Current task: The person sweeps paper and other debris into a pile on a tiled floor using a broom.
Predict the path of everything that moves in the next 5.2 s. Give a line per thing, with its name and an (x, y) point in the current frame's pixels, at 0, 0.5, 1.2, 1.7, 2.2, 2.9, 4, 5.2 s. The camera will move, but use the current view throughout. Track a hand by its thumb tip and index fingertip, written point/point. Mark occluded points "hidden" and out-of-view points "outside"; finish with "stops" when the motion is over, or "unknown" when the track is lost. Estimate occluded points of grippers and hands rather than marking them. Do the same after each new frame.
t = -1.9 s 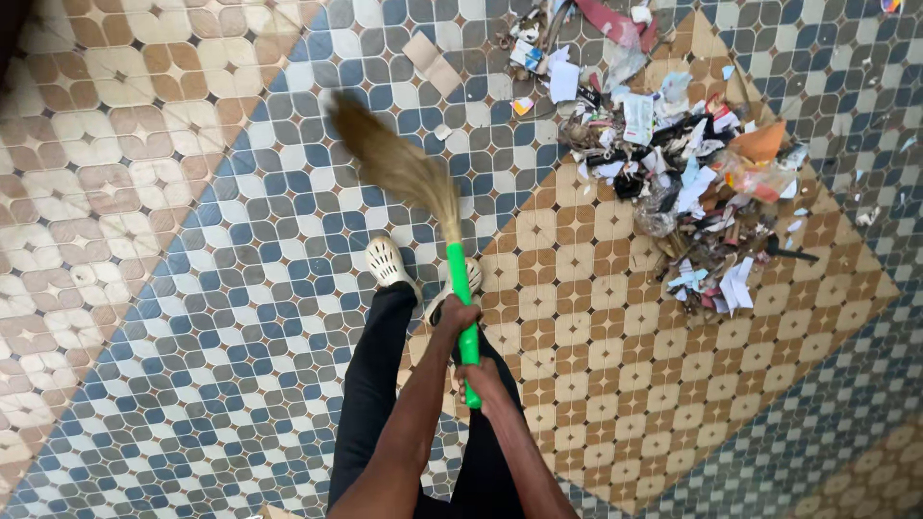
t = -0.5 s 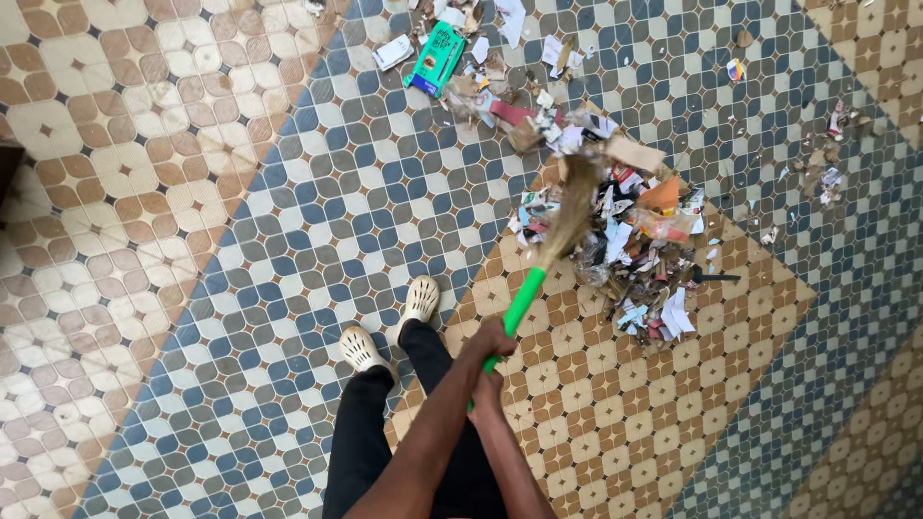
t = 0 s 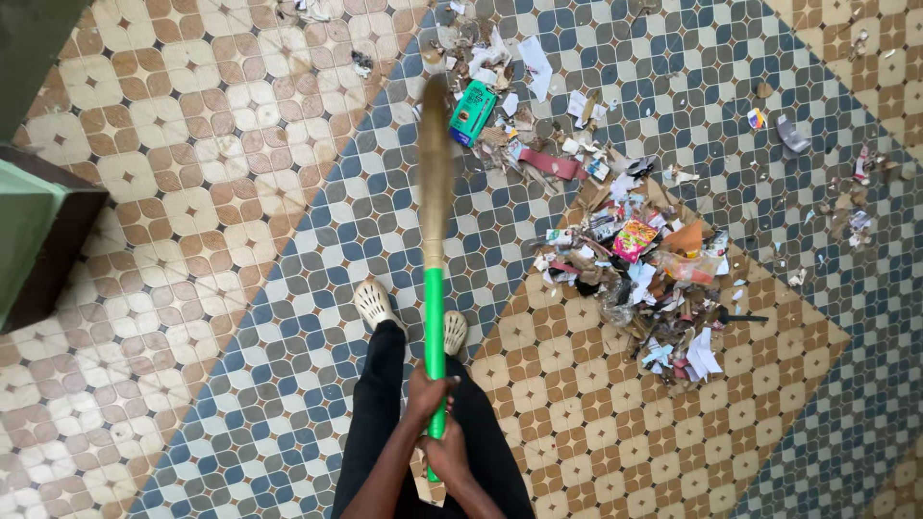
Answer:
grass broom with green handle: (433, 268) (393, 262) (518, 214) (287, 189) (453, 173) (221, 98) outside outside
teal green packet: (472, 112) (472, 112) (472, 112) (472, 112) (521, 103) (576, 120) stops
dark pink strip: (549, 163) (549, 163) (600, 153) (574, 110) (574, 110) hidden hidden hidden
left hand: (456, 380)/(437, 361) (420, 336)/(413, 341) (486, 329)/(478, 299) (334, 259)/(332, 265) (429, 252)/(425, 249) (278, 205)/(270, 202) (305, 123)/(300, 112) outside
right hand: (420, 438)/(425, 417) (395, 376)/(396, 378) (434, 367)/(435, 358) (318, 309)/(322, 305) (388, 264)/(380, 259) (253, 257)/(259, 251) (249, 162)/(257, 152) (113, 14)/(118, 9)

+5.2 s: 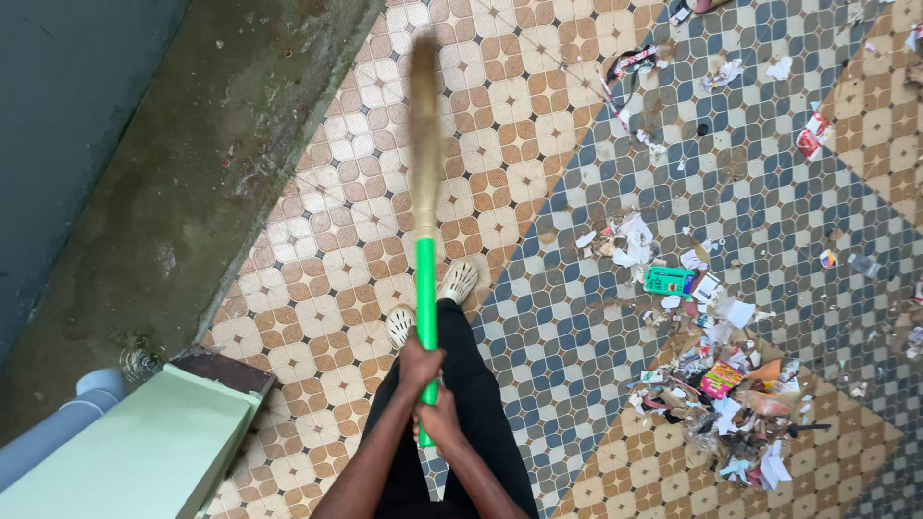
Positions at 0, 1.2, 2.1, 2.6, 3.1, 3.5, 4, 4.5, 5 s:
grass broom with green handle: (425, 241) (442, 195) (201, 63) (282, 9) outside (415, 65) (554, 164) (478, 21) (538, 101)
left hand: (439, 351)/(424, 336) (486, 230)/(488, 229) (323, 161)/(330, 161) (377, 138)/(374, 134) (386, 105)/(380, 104) (414, 148)/(408, 145) (510, 215)/(500, 213) (463, 123)/(448, 116) (487, 144)/(476, 136)
right hand: (415, 405)/(415, 396) (563, 397)/(562, 374) (434, 342)/(446, 313) (448, 314)/(454, 279) (348, 163)/(364, 175) (387, 167)/(395, 171) (465, 201)/(466, 202) (429, 146)/(433, 142) (456, 123)/(454, 122)

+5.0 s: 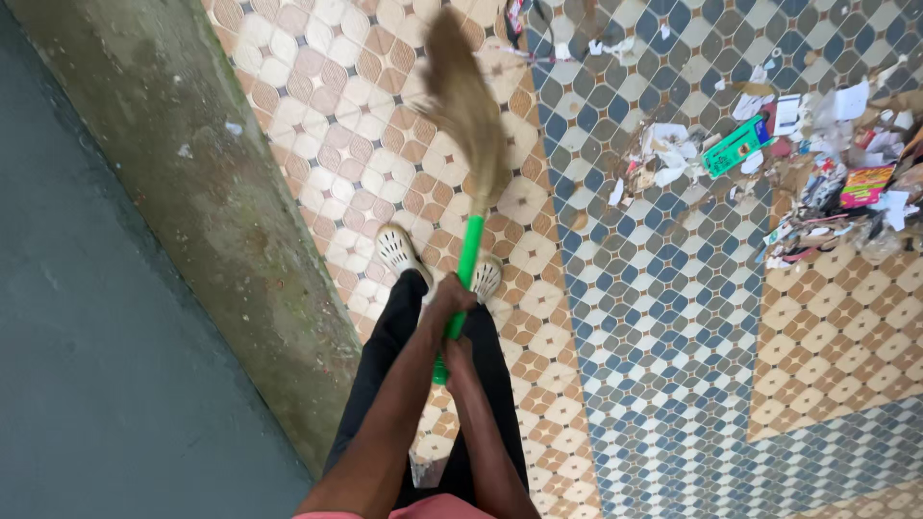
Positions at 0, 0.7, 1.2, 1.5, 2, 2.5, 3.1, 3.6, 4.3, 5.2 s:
grass broom with green handle: (477, 216) (311, 192) (523, 155) (535, 152) (286, 56) (481, 65) (341, 27) (621, 60) outside (571, 504)
pink and black lanyard: (516, 16) (516, 16) (575, 5) (717, 27) stops
left hand: (471, 298)/(457, 288) (374, 288)/(370, 290) (497, 249)/(488, 249) (495, 281)/(489, 259) (334, 161)/(332, 166) (436, 195)/(430, 175) (379, 141)/(372, 147) (557, 170)/(544, 153) (493, 28)/(491, 29) (442, 352)/(501, 338)
right hand: (439, 337)/(437, 336) (361, 358)/(365, 347) (458, 269)/(452, 270) (442, 324)/(443, 315) (309, 206)/(312, 205) (372, 232)/(370, 236) (344, 182)/(351, 182) (507, 163)/(502, 163) (537, 155)/(560, 139) (529, 379)/(523, 372)

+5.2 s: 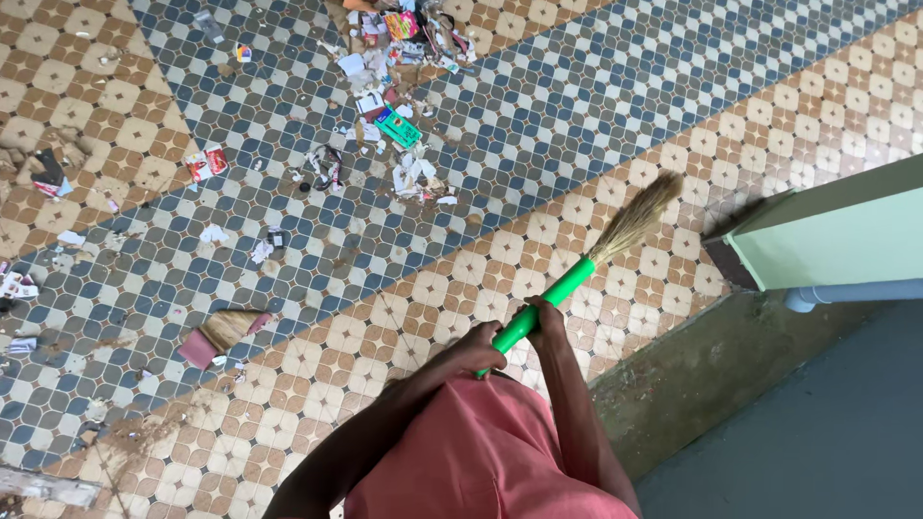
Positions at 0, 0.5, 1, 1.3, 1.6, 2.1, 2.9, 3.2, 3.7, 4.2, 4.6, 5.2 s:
grass broom with green handle: (587, 265) (567, 229) (520, 217) (471, 226) (425, 209) (419, 184) (355, 187) (433, 169) (443, 162) (484, 123) (443, 121) (413, 65)
left hand: (502, 363)/(501, 327) (482, 322)/(473, 304) (453, 293)/(446, 295) (437, 287)/(433, 289) (415, 274)/(410, 275) (435, 265)/(435, 268) (395, 258)/(393, 261) (437, 255)/(435, 253) (453, 215)/(448, 218) (478, 196)/(476, 200) (439, 177)/(434, 177) (443, 131)/(440, 131)
right hand: (529, 297)/(529, 298) (496, 277)/(500, 280) (469, 253)/(468, 257) (429, 258)/(433, 260) (400, 249)/(410, 241) (410, 243)/(417, 239) (362, 246)/(368, 248) (413, 230)/(419, 226) (427, 210)/(434, 214) (459, 169)/(460, 176) (421, 154)/(425, 159) (412, 121)/(418, 124)

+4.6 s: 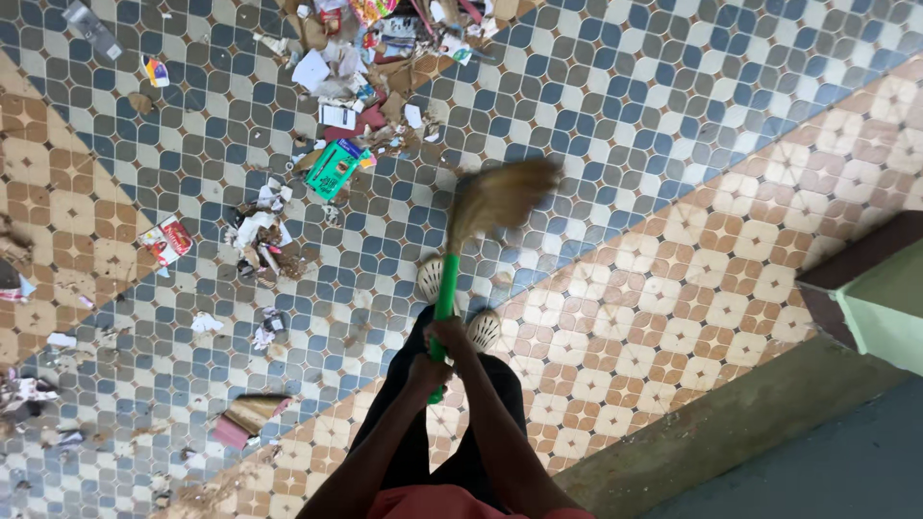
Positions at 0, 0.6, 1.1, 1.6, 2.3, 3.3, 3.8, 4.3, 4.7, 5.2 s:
grass broom with green handle: (451, 255) (397, 222) (469, 202) (414, 183) (797, 11) (661, 28) (514, 27) (351, 60) (497, 27) (442, 68)
dark pink strip: hidden (22, 57) (33, 103) stops
left hand: (452, 368)/(446, 374) (452, 388)/(447, 383) (485, 315)/(480, 318) (504, 304)/(501, 307) (630, 262)/(618, 254) (620, 181)/(601, 186) (542, 140)/(535, 154) (455, 134)/(458, 150) (581, 166)/(570, 164) (498, 180)/(493, 184)
right hand: (425, 326)/(431, 330) (404, 345)/(414, 333) (446, 284)/(453, 283) (439, 288)/(444, 290) (655, 144)/(642, 146) (591, 116)/(598, 127) (499, 121)/(507, 123) (407, 154)/(414, 148) (524, 149)/(528, 136) (442, 151)/(450, 155)

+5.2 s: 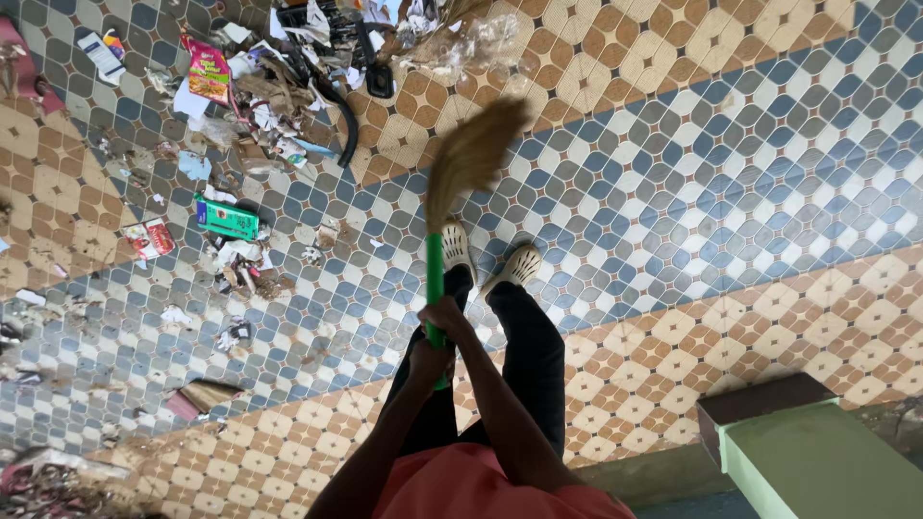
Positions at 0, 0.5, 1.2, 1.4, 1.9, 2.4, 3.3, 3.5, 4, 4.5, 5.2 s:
grass broom with green handle: (434, 235) (425, 205) (453, 98) (370, 84) (418, 98) (490, 129) (444, 4) outside outside outside outside
orange paper piece: (315, 0) (315, 0) (315, 0) outside outside stops
left hand: (452, 359)/(448, 358) (500, 378)/(488, 358) (494, 225)/(490, 224) (448, 196)/(445, 200) (534, 265)/(526, 263) (513, 251)/(505, 251) (528, 220)/(515, 204) (555, 175)/(547, 157) (494, 80)/(488, 86) (558, 84)/(533, 84) (470, 97)/(466, 100)
right hand: (414, 314)/(420, 317) (451, 337)/(456, 308) (450, 196)/(458, 192) (399, 187)/(404, 181) (466, 236)/(458, 204) (468, 217)/(476, 221) (472, 167)/(477, 149) (523, 117)/(534, 114) (441, 61)/(452, 61) (478, 55)/(469, 34) (417, 56)/(427, 62)

